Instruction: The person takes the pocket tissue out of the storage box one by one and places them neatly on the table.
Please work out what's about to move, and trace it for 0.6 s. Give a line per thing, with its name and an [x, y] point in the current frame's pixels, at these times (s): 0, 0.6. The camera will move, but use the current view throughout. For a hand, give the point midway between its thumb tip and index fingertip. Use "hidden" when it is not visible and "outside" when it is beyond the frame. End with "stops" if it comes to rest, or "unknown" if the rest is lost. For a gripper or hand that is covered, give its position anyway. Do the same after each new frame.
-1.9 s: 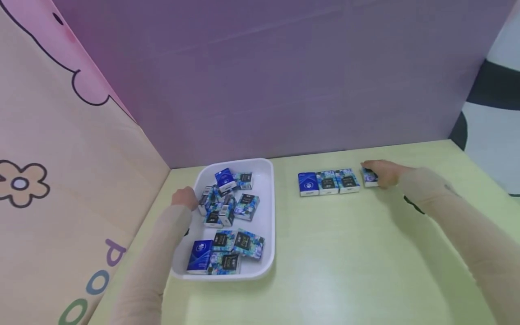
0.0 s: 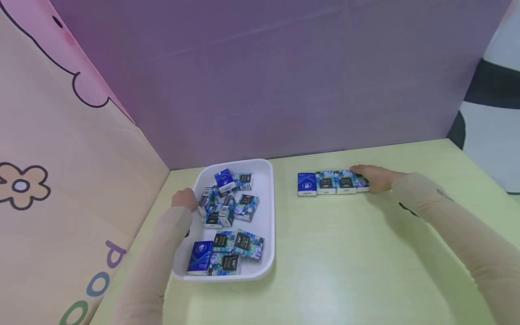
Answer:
right hand: [360, 177] [347, 172]

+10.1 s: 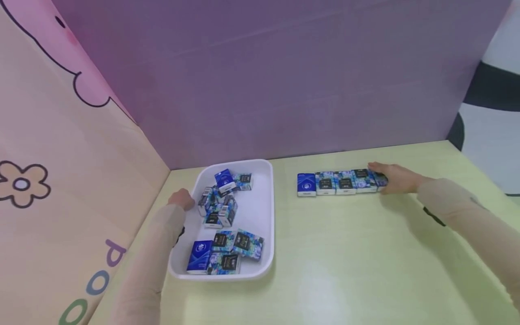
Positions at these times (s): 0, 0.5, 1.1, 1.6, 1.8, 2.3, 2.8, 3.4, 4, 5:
blue floral tissue pack: [249, 245] [249, 245] [249, 245] [249, 245] [248, 247] [249, 243] [250, 239] [251, 238] [250, 237] [248, 209]
right hand: [374, 179] [338, 187] [265, 227] [248, 244] [248, 247] [250, 237] [251, 238] [253, 236] [254, 238] [251, 211]

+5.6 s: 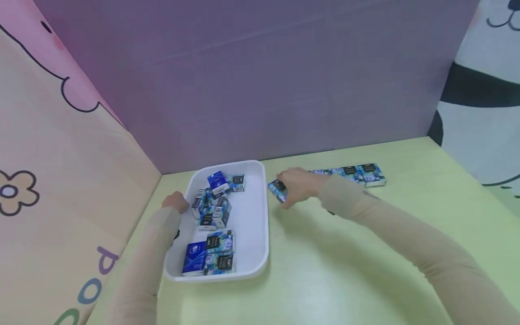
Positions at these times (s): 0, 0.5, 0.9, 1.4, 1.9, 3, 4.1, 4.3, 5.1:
blue floral tissue pack: [278, 190] [293, 201] [296, 208] [295, 204] [294, 200] [293, 197] [297, 198] stops
right hand: [280, 195] [299, 214] [301, 220] [299, 219] [297, 214] [297, 212] [232, 228] [227, 234] [222, 247]

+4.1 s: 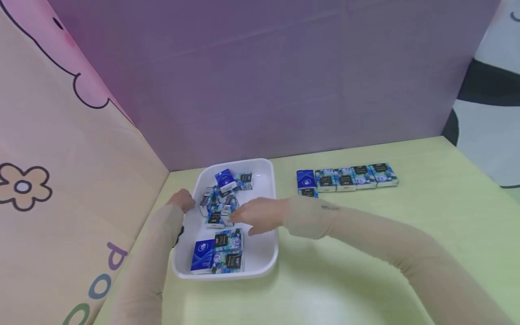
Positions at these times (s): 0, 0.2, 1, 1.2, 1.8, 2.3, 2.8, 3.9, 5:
blue floral tissue pack: [228, 239] [228, 239] [228, 239] [228, 239] [226, 244] [234, 237] [243, 229] [274, 191] [334, 203]
right hand: [241, 227] [235, 233] [230, 246] [229, 246] [230, 246] [241, 240] [247, 231] [275, 193] [336, 206]

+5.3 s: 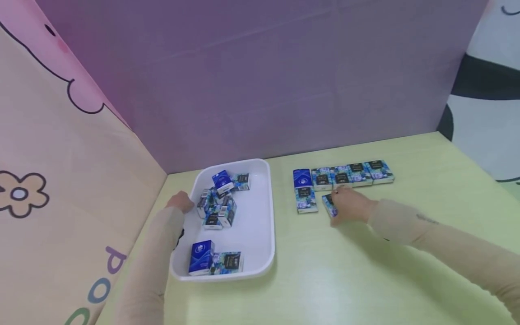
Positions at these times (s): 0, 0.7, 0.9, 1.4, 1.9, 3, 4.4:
blue floral tissue pack: [330, 206] [323, 201] [322, 200] [322, 198] stops
right hand: [333, 211] [326, 204] [325, 202] [325, 200] [326, 199] [232, 248] [230, 268]

